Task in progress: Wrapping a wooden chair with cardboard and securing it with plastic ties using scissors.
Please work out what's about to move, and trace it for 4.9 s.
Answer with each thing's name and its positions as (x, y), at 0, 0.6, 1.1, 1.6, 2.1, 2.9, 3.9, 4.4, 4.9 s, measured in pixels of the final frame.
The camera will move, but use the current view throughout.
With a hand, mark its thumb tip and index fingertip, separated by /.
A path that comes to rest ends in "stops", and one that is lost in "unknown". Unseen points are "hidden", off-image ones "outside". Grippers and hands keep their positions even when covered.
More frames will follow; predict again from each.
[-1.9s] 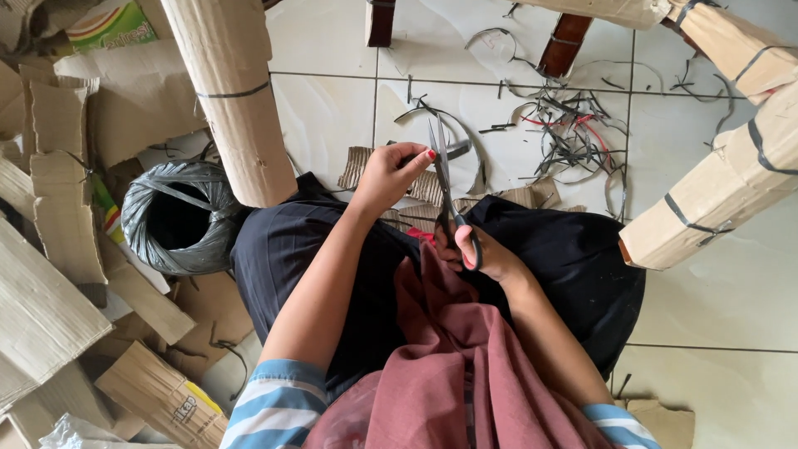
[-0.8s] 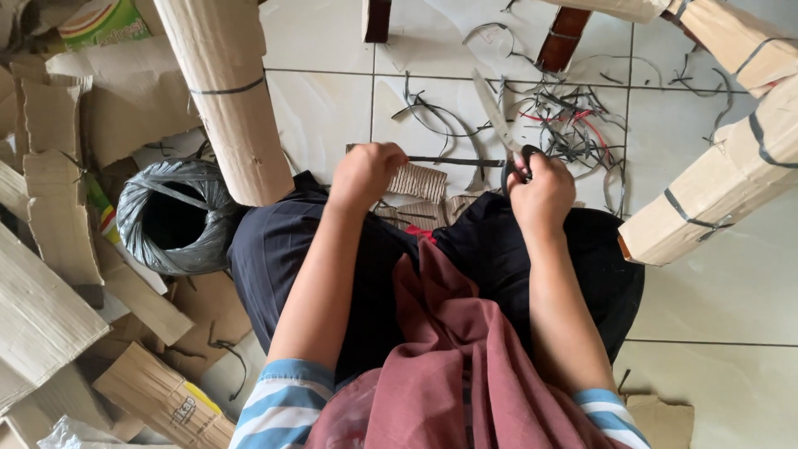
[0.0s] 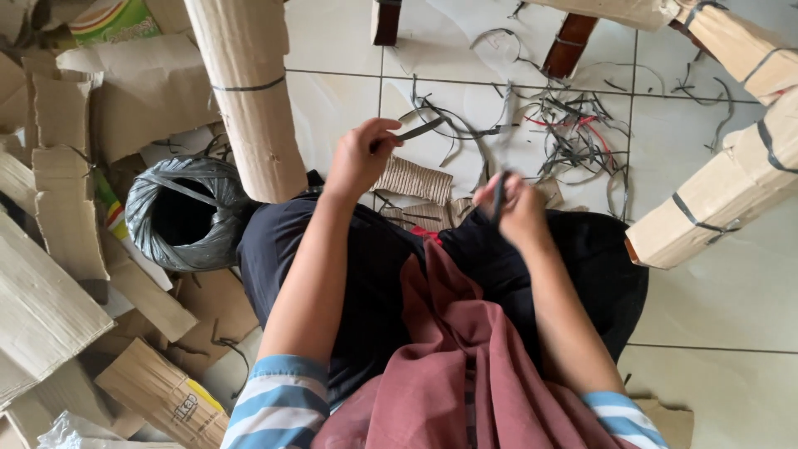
black-handled scissors: (504, 162) (450, 195) (448, 190) (472, 169) (547, 125) (484, 179) (452, 186) (485, 164) (510, 139)
long strand of grey plastic twine: (408, 133) (443, 157) (424, 162) (452, 192) (450, 156) (414, 119) (444, 140) (455, 183) (455, 159)
left hand: (391, 145)/(401, 126) (433, 158)/(430, 161) (429, 162)/(431, 163) (449, 193)/(459, 157) (407, 163)/(408, 160) (399, 135)/(405, 128) (437, 142)/(413, 109) (453, 183)/(445, 143) (425, 166)/(430, 160)
right hand: (469, 195)/(480, 193) (448, 219)/(455, 244) (450, 217)/(467, 250) (446, 201)/(465, 202) (537, 158)/(544, 158) (477, 209)/(473, 214) (448, 209)/(456, 234) (452, 195)/(461, 183) (513, 168)/(525, 162)

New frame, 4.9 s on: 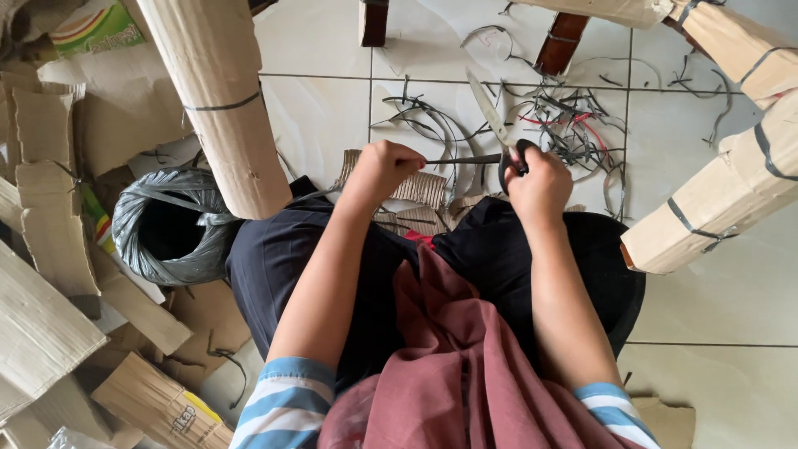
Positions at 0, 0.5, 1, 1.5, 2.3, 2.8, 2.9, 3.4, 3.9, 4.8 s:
black-handled scissors: (504, 138) (586, 114) (464, 202) (448, 197) (484, 164) (525, 134) (545, 127) (570, 114) (515, 162) (446, 189)
long strand of grey plastic twine: (449, 161) (452, 145) (404, 132) (435, 149) (450, 183) (452, 162) (452, 159) (447, 152) (413, 129) (425, 148)
left hand: (418, 169)/(424, 163) (371, 158)/(377, 153) (386, 149)/(395, 150) (421, 157)/(429, 163) (428, 185)/(442, 156) (417, 173)/(419, 170) (406, 170)/(407, 164) (379, 161)/(376, 159) (395, 145)/(396, 141) (426, 152)/(412, 123)
right hand: (507, 168)/(520, 162) (574, 146)/(581, 147) (459, 233)/(470, 235) (448, 220)/(456, 234) (456, 190)/(466, 178) (522, 158)/(530, 157) (539, 159)/(546, 155) (561, 149)/(566, 149) (505, 195)/(525, 197) (449, 212)/(456, 239)

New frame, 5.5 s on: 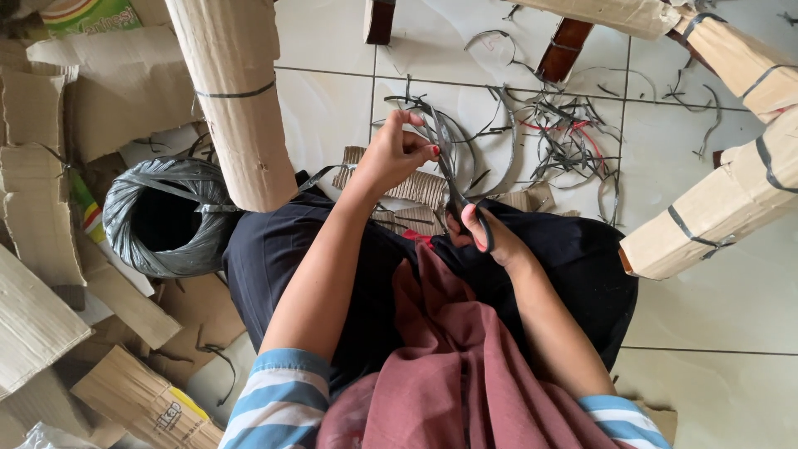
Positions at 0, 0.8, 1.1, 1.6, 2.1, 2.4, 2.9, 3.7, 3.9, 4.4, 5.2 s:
black-handled scissors: (453, 188) (483, 171) (505, 161) (465, 177) (472, 190) (473, 185) (525, 146) (483, 160) (516, 138) (566, 116) (453, 201)
long strand of grey plastic twine: (431, 147) (448, 174) (455, 190) (441, 180) (447, 188) (450, 190) (393, 137) (456, 194) (463, 178) (435, 140) (417, 136)
left hand: (433, 151)/(419, 124) (437, 173)/(444, 154) (442, 189)/(456, 188) (432, 180)/(441, 144) (438, 196)/(449, 151) (444, 203)/(446, 194) (408, 168)/(386, 147) (443, 198)/(442, 158) (433, 185)/(438, 191) (387, 158)/(393, 158) (411, 138)/(400, 115)
right hand: (458, 198)/(453, 240) (465, 186)/(476, 219) (498, 164)/(486, 203) (477, 187)/(447, 213) (447, 232)/(439, 232) (550, 226)/(446, 237) (561, 191)/(482, 189) (465, 194)/(473, 198) (503, 172)/(510, 179) (547, 149)/(559, 153) (460, 243)/(476, 253)

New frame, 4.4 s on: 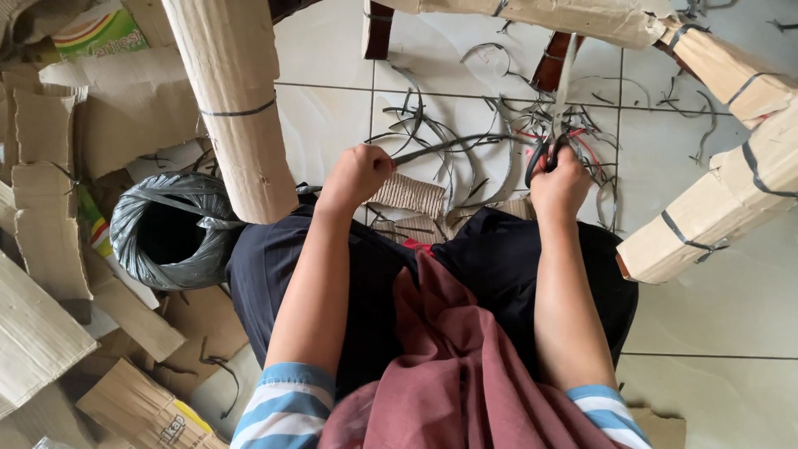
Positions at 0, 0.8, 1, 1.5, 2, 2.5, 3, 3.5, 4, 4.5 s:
black-handled scissors: (556, 125) (447, 209) (446, 206) (443, 207) (441, 220) (402, 256) (393, 240) (367, 213) stops
long strand of grey plastic twine: (430, 150) (412, 146) (422, 154) (423, 175) (376, 190) (184, 305) (143, 318) stops
short grey plastic tie: hidden hidden hidden hidden hidden hidden hidden (504, 126) (440, 166) (443, 175)
left hand: (383, 168)/(390, 168) (406, 148)/(395, 126) (412, 159)/(402, 128) (425, 175)/(404, 135) (378, 196)/(384, 191) (241, 278)/(250, 270) (367, 235)/(363, 226) (412, 242)/(407, 242) (436, 203)/(420, 182) (437, 175)/(443, 179)
right hand: (541, 156)/(552, 160) (457, 250)/(473, 260) (450, 241)/(465, 257) (462, 228)/(478, 257) (451, 221)/(470, 233) (437, 239)/(450, 234) (440, 224)/(442, 216) (490, 175)/(498, 158) (452, 176)/(452, 173) (453, 188)/(449, 190)

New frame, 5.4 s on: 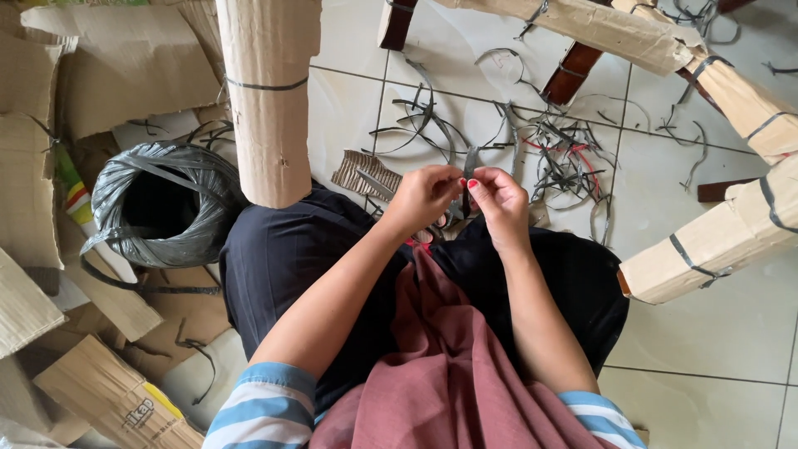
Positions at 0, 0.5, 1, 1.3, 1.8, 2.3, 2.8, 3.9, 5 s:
left hand: (460, 184)/(463, 180) (457, 184)/(462, 183) (457, 186)/(460, 183) (458, 188)/(461, 184) (461, 188)/(462, 189) (462, 193)/(460, 190) (458, 191)/(463, 169) (460, 187)/(463, 155) (466, 188)/(468, 174)
right hand: (470, 181)/(471, 177) (474, 181)/(472, 181) (472, 184)/(468, 183) (470, 188)/(467, 185) (473, 190)/(466, 190) (471, 195)/(467, 196) (467, 203)/(463, 201) (468, 186)/(470, 185) (486, 181)/(484, 182)

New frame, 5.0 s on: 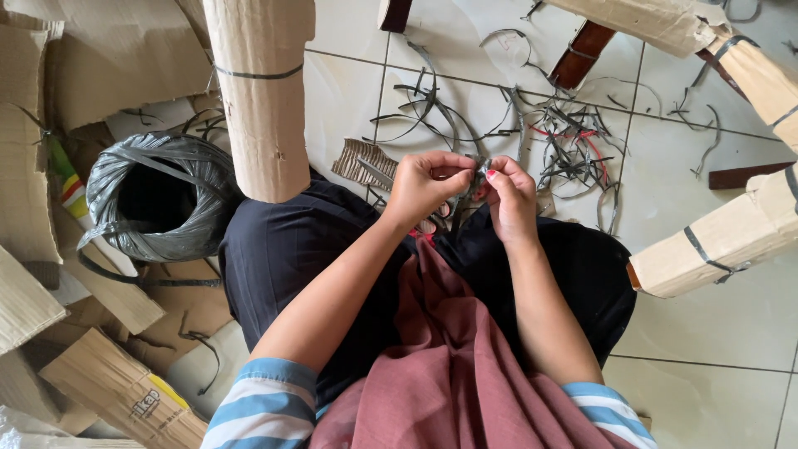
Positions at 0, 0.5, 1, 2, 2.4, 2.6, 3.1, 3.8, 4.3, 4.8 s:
short grey plastic tie: (479, 175) (474, 169) (468, 169) (486, 190) (492, 213) (473, 191) (412, 194) (431, 226) (427, 221) (453, 165)
bunch of cut grey plastic strips: (429, 109) (429, 109) (429, 109) (429, 109) (429, 109) (429, 109) (429, 109) (430, 97) (470, 111) (552, 143)
left hand: (469, 178)/(471, 163) (473, 176)/(470, 158) (469, 168)/(462, 160) (480, 201)/(477, 198) (470, 215)/(471, 212) (461, 189)/(462, 186) (404, 191)/(398, 192) (418, 220)/(414, 219) (413, 216)/(410, 222) (427, 180)/(415, 179)
right hand: (490, 170)/(488, 171) (483, 168)/(478, 166) (477, 175)/(476, 166) (542, 147)/(539, 148) (532, 152)/(527, 150) (493, 200)/(495, 204) (609, 168)/(573, 186) (405, 124)/(406, 126) (460, 137)/(456, 135) (476, 158)/(471, 153)

